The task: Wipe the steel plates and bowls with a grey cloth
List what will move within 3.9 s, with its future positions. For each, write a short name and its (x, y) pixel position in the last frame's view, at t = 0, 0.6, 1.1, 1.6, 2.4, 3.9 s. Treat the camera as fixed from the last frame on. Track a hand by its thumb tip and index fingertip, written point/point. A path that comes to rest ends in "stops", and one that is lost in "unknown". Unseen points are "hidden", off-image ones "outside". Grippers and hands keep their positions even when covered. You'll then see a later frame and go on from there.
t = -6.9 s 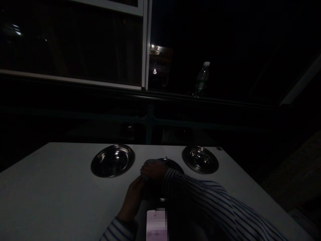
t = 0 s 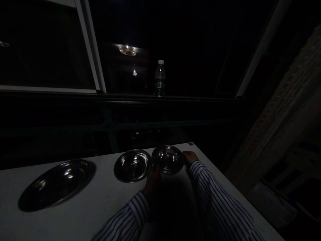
shallow steel plate: (168, 159) (170, 159) (174, 159) (170, 153) (141, 150) (136, 162)
left hand: (162, 164)/(160, 160) (162, 163)/(161, 160) (164, 161)/(164, 159) (156, 157)/(156, 153) (121, 156)/(124, 153) (119, 166)/(121, 164)
right hand: (180, 151)/(180, 153) (181, 153)/(181, 155) (187, 153)/(186, 154) (186, 147)/(185, 147) (158, 143)/(158, 143) (149, 155)/(150, 156)

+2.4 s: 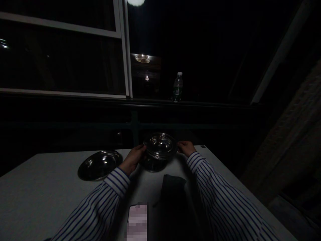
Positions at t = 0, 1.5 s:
shallow steel plate: (161, 145) (154, 156)
left hand: (148, 147)/(150, 145) (143, 157)/(144, 156)
right hand: (175, 141)/(174, 141) (166, 151)/(166, 152)

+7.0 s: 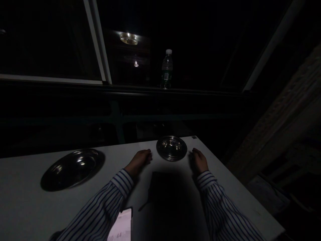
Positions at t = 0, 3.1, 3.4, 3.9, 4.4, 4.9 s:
steel bowl: (73, 169) (74, 172) (74, 172) (77, 169) (77, 168) (105, 166)
left hand: (152, 150)/(153, 150) (42, 191)/(49, 188) (50, 190)/(52, 184) (39, 192)/(46, 184) (48, 194)/(52, 182) (72, 181)/(81, 170)

